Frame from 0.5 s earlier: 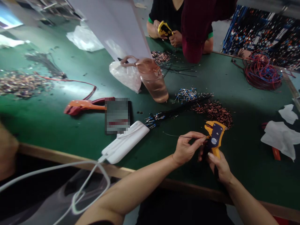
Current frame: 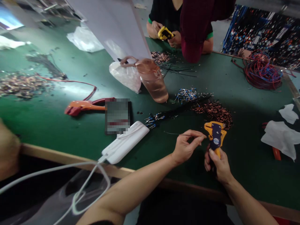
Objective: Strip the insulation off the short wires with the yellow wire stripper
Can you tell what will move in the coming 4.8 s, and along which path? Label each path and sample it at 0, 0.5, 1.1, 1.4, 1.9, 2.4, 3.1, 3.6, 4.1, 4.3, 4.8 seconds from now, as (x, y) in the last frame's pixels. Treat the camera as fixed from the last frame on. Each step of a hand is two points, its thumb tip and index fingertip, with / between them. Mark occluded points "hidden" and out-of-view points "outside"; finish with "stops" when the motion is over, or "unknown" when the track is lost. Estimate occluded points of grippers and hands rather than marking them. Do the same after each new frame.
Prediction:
yellow and navy wire stripper: (216, 143) (215, 143) (213, 145) (214, 145) (214, 146) (213, 148) (213, 149) (218, 142) (214, 142) (213, 143) (213, 145)
short thin black wire: (185, 136) (183, 123) (185, 124) (185, 124) (186, 125) (184, 124) (185, 126) (182, 125) (182, 133) (183, 136) (184, 139)
left hand: (206, 137)/(203, 139) (195, 123)/(191, 126) (196, 125)/(192, 128) (196, 125)/(193, 128) (197, 126)/(194, 128) (196, 125)/(192, 128) (197, 127)/(194, 129) (197, 125)/(193, 126) (205, 136)/(201, 135) (205, 137)/(203, 137) (208, 140)/(206, 141)
right hand: (210, 150)/(207, 151) (215, 155)/(204, 149) (214, 158)/(202, 153) (211, 155)/(204, 154) (209, 155)/(205, 157) (213, 161)/(200, 153) (210, 160)/(202, 158) (212, 153)/(206, 144) (207, 152)/(203, 145) (205, 153)/(201, 149) (205, 151)/(205, 158)

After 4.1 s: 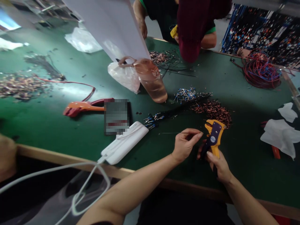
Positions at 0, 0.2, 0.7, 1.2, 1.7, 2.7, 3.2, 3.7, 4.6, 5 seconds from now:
yellow and navy wire stripper: (213, 141) (212, 142) (212, 144) (215, 140) (212, 143) (216, 145) (217, 139) (215, 141) (212, 148) (214, 146)
short thin black wire: (181, 133) (182, 135) (183, 139) (181, 126) (181, 125) (184, 127) (179, 124) (179, 129) (182, 124) (180, 124)
left hand: (204, 135)/(200, 134) (205, 136)/(202, 136) (207, 139)/(206, 141) (197, 125)/(195, 127) (197, 125)/(194, 127) (196, 124)/(196, 128) (194, 122)/(193, 126) (199, 129)/(198, 133) (195, 123)/(195, 128) (195, 124)/(195, 128)
right hand: (206, 152)/(202, 144) (204, 153)/(200, 148) (205, 150)/(204, 158) (213, 149)/(205, 146) (214, 154)/(202, 151) (211, 152)/(207, 155) (212, 148)/(207, 143) (209, 150)/(204, 143) (209, 159)/(200, 154) (208, 157)/(204, 157)

